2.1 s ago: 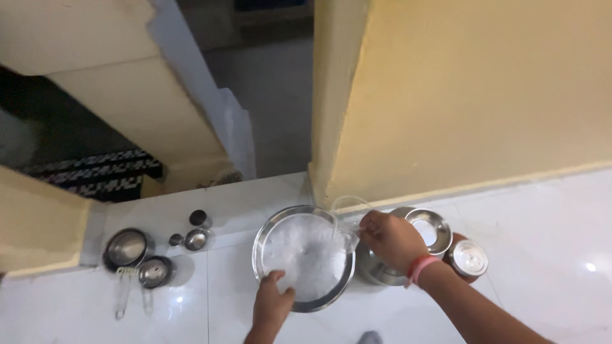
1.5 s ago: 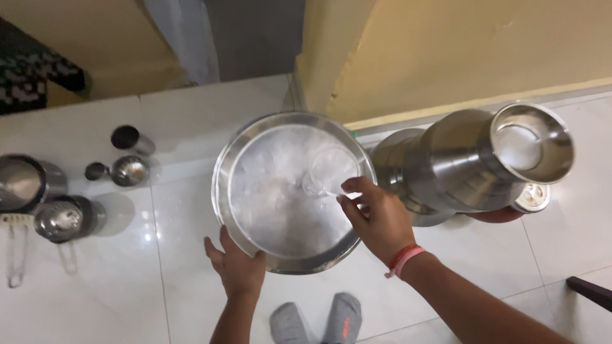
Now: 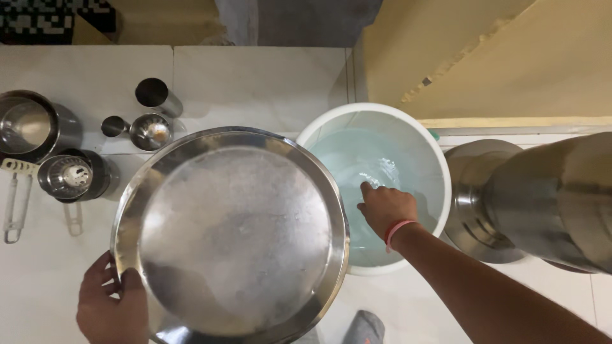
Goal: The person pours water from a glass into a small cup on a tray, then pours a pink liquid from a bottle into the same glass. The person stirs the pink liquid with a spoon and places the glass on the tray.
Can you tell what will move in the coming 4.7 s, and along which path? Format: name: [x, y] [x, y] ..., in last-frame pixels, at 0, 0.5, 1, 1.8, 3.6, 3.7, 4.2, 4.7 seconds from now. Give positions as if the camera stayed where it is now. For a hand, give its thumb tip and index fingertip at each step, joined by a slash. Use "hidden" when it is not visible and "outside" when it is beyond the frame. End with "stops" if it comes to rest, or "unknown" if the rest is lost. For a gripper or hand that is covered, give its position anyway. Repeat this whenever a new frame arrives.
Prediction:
large round steel plate: [230, 239] [233, 241] [233, 235] [265, 244] [251, 258] [249, 261] [250, 264] [269, 257]
clear glass mug: [377, 183] [372, 183] [372, 179] [473, 178] [448, 250] [447, 253] [449, 259] [453, 257]
left hand: [130, 272]/[111, 256] [184, 240]/[105, 259] [201, 236]/[101, 242] [230, 272]/[138, 281] [182, 336]/[142, 323] [187, 342]/[140, 325] [185, 329]/[137, 323] [220, 307]/[165, 300]
right hand: [361, 207]/[372, 198] [359, 208]/[370, 198] [360, 203]/[367, 195] [490, 217]/[494, 200] [469, 249]/[476, 247] [470, 254]/[476, 253] [474, 261]/[481, 260] [476, 254]/[488, 257]

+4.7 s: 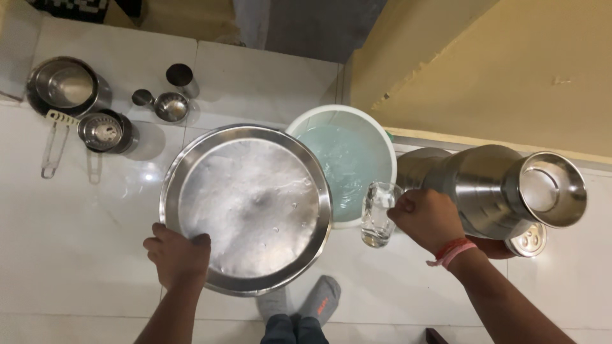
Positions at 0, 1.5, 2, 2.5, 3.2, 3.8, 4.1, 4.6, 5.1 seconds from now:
large round steel plate: [246, 210] [315, 165] [369, 96] [369, 96] hidden hidden hidden hidden hidden
clear glass mug: [379, 214] [394, 175] [429, 162] outside hidden hidden hidden hidden hidden
left hand: [202, 240]/[160, 229] [286, 204]/[244, 189] [421, 214]/[464, 68] outside unknown
right hand: [393, 212]/[402, 216] [401, 204]/[409, 190] [429, 213]/[437, 191] [573, 307]/outside unknown

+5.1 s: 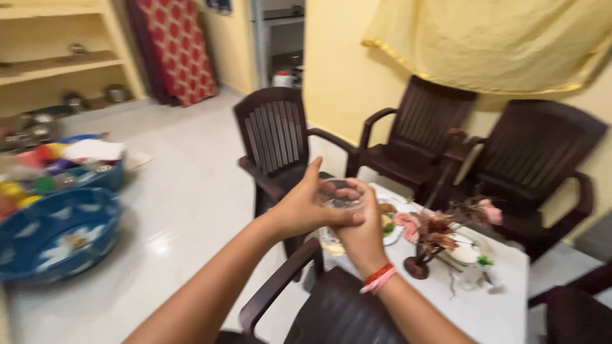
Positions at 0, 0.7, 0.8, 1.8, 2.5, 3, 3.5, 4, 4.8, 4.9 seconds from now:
clear glass mug: [338, 208] [305, 178] [298, 165] [275, 95] [304, 84] [336, 83] [358, 84] [389, 102] [453, 127] [465, 133]
left hand: [357, 221]/[314, 160] [302, 182]/[316, 156] [293, 166]/[306, 143] [269, 87]/[287, 80] [294, 80]/[318, 77] [326, 74]/[352, 77] [344, 73]/[377, 84] [375, 93]/[409, 110] [438, 116]/[475, 133] [451, 122]/[490, 138]
right hand: [324, 214]/[348, 180] [296, 183]/[328, 166] [288, 167]/[319, 150] [273, 94]/[292, 84] [302, 84]/[318, 75] [335, 82]/[351, 77] [357, 84]/[371, 81] [385, 102]/[398, 100] [447, 129]/[465, 129] [461, 135]/[480, 134]

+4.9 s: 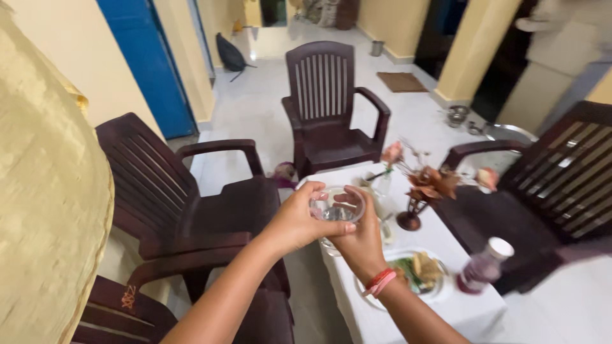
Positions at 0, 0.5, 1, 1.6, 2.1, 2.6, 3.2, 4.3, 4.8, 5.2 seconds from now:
clear glass mug: [337, 213] [337, 177] [371, 174] [398, 170] [411, 166] [409, 155] [399, 143] [362, 181] [353, 195] [358, 196]
left hand: [349, 228]/[324, 186] [342, 181]/[327, 156] [372, 177]/[361, 154] [393, 169]/[396, 140] [397, 162]/[406, 146] [400, 148]/[414, 133] [390, 131]/[408, 124] [354, 172]/[374, 166] [344, 187]/[365, 181] [345, 193]/[368, 181]
right hand: [320, 226]/[347, 188] [323, 183]/[343, 155] [357, 176]/[377, 151] [378, 172]/[404, 152] [384, 159]/[417, 148] [388, 150]/[421, 136] [382, 134]/[411, 129] [351, 175]/[375, 171] [340, 189]/[364, 188] [344, 190]/[364, 190]

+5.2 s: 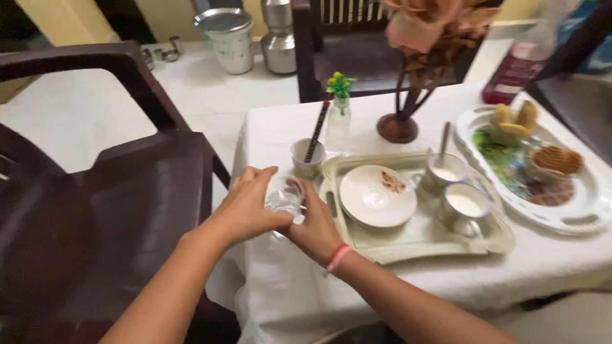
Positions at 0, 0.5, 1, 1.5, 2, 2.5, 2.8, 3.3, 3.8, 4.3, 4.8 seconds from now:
clear glass mug: [285, 201] [286, 201] [282, 204] [274, 206] [266, 209] stops
small steel spoon: [444, 144] [444, 144] [444, 144] [444, 144] [444, 144] [451, 155] [474, 160] [465, 163] [465, 161] [476, 162] [474, 163]
left hand: [285, 221]/[270, 167] [286, 218]/[278, 169] [286, 227]/[271, 165] [349, 194]/[344, 136] [437, 176]/[415, 148] [456, 193]/[442, 166] [433, 191]/[422, 169] [417, 206]/[410, 176] [419, 206]/[414, 179] [426, 206]/[422, 179] [427, 208]/[421, 177]
right hand: [272, 223]/[288, 181] [275, 227]/[296, 179] [315, 222]/[309, 167] [377, 174]/[366, 151] [434, 140]/[446, 122] [439, 148]/[440, 141] [463, 152]/[465, 152] [458, 167]/[462, 160] [454, 171]/[456, 157] [467, 165]/[470, 153] [467, 161]/[469, 151]

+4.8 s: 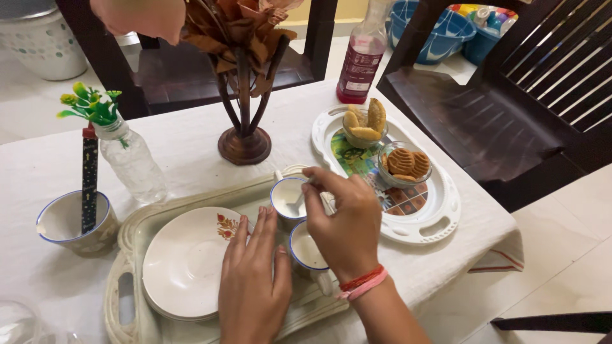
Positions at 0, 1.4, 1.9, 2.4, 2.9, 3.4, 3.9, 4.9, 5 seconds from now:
small steel spoon: [302, 196] [300, 185] [300, 185] [297, 193] [293, 186] [342, 192] [306, 263] [326, 243] [327, 241]
left hand: [282, 249]/[269, 210] [288, 254]/[269, 213] [291, 255]/[268, 213] [290, 254]/[266, 212] [288, 254]/[266, 215] [284, 252]/[272, 217] [301, 259]/[287, 225] [296, 258]/[288, 226] [296, 258]/[288, 225]
right hand: [307, 184]/[307, 171] [304, 181]/[304, 167] [311, 178]/[311, 167] [313, 179]/[309, 167] [318, 174]/[316, 156] [386, 176]/[385, 164] [314, 234]/[311, 217] [330, 219]/[327, 207] [336, 218]/[332, 207]

